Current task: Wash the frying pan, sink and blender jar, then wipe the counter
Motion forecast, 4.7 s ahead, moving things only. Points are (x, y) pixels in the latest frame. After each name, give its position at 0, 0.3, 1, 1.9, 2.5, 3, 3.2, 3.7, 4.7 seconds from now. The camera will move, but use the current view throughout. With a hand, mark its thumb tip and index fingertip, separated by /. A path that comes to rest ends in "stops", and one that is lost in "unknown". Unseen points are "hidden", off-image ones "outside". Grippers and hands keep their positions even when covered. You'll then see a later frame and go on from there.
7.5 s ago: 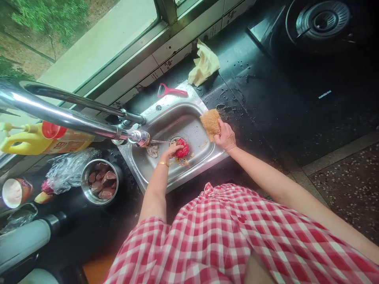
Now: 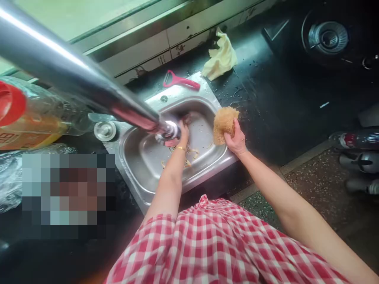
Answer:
tan loofah sponge: (224, 125) (221, 123) (219, 123) stops
small gray scrubbing rag: (186, 120) (180, 129) (194, 147) (151, 146) (154, 164) (175, 149) (157, 155) (148, 144) hidden
left hand: (189, 126)/(192, 121) (175, 132)/(179, 128) (193, 143)/(197, 145) (153, 149)/(151, 145) (155, 166)/(156, 166) (176, 150)/(175, 150) (160, 158)/(158, 154) (151, 146)/(148, 144) unknown
right hand: (225, 134)/(233, 117) (223, 132)/(231, 115) (222, 132)/(226, 115) (221, 133)/(225, 115) (219, 132)/(224, 116) stops

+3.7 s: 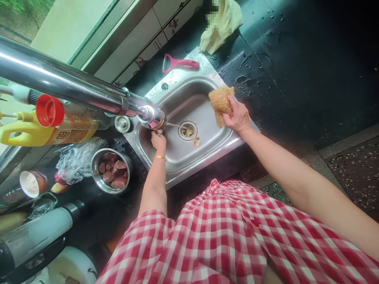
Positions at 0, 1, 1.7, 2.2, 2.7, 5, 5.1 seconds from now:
small gray scrubbing rag: (159, 133) hidden (182, 69) (218, 82) hidden (209, 135) (209, 136)
right hand: (225, 114)/(228, 95) (226, 115)/(227, 96) (225, 114)/(226, 98) (226, 114)/(226, 99) (229, 112)/(229, 98) (233, 112)/(236, 99) (232, 112)/(235, 99)

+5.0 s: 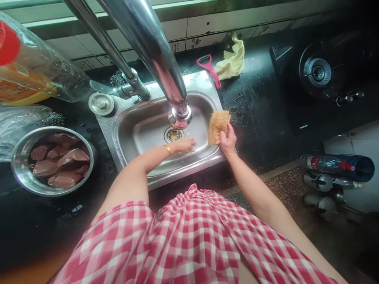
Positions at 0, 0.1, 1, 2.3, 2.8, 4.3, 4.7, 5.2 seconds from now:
small gray scrubbing rag: (193, 146) (193, 147) (187, 156) (144, 131) (148, 121) hidden (155, 172) (144, 134)
right hand: (221, 133)/(226, 123) (221, 133)/(225, 123) (219, 132)/(223, 123) (218, 132)/(222, 123) (218, 133)/(221, 123) (216, 133)/(219, 122) stops

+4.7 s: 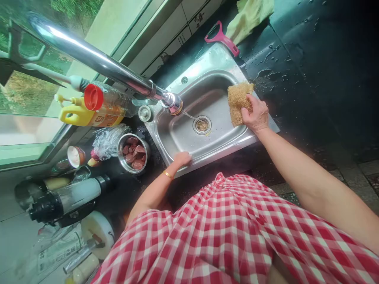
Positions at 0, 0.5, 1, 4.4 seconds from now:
small gray scrubbing rag: (190, 159) (177, 128) (197, 127) (202, 113)
left hand: (191, 158)/(190, 162) (179, 133)/(178, 133) (194, 126)/(194, 124) (204, 116)/(207, 111)

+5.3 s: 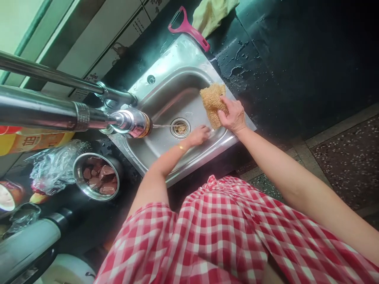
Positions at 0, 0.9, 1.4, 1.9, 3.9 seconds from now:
small gray scrubbing rag: (210, 133) (176, 126) (157, 123) (175, 151) (164, 117)

